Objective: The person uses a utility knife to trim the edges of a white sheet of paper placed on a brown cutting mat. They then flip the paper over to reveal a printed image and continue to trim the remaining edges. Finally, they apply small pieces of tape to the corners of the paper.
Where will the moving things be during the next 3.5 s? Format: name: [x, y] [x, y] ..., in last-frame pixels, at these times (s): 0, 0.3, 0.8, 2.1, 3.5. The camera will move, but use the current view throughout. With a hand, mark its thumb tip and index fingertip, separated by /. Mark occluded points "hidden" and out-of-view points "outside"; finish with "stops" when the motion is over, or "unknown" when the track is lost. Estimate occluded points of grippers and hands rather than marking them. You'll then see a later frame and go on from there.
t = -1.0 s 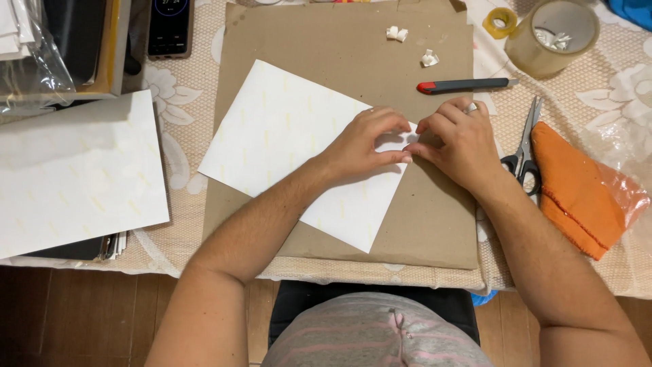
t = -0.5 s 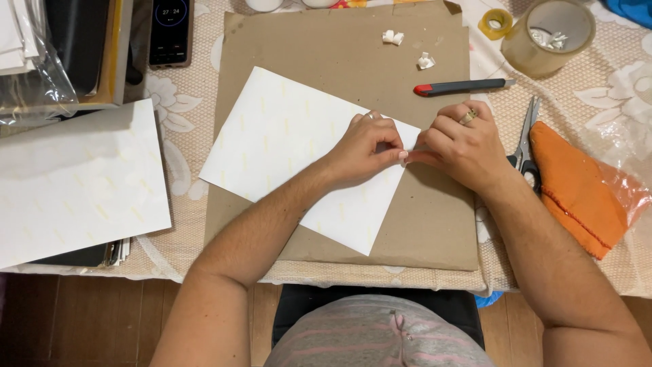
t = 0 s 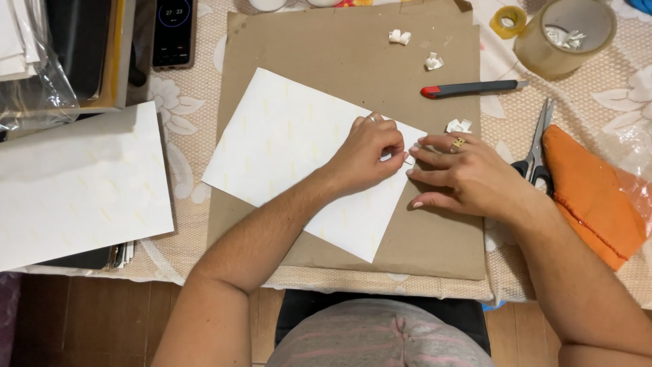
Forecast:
left hand: [404, 155]/[394, 163] [402, 154]/[391, 162] [399, 152]/[387, 164] [384, 150]/[375, 158] [453, 145]/[447, 138]
right hand: [408, 202]/[410, 177] [409, 210]/[410, 179] [410, 209]/[409, 172] [409, 208]/[409, 173] [508, 99]/[514, 122]

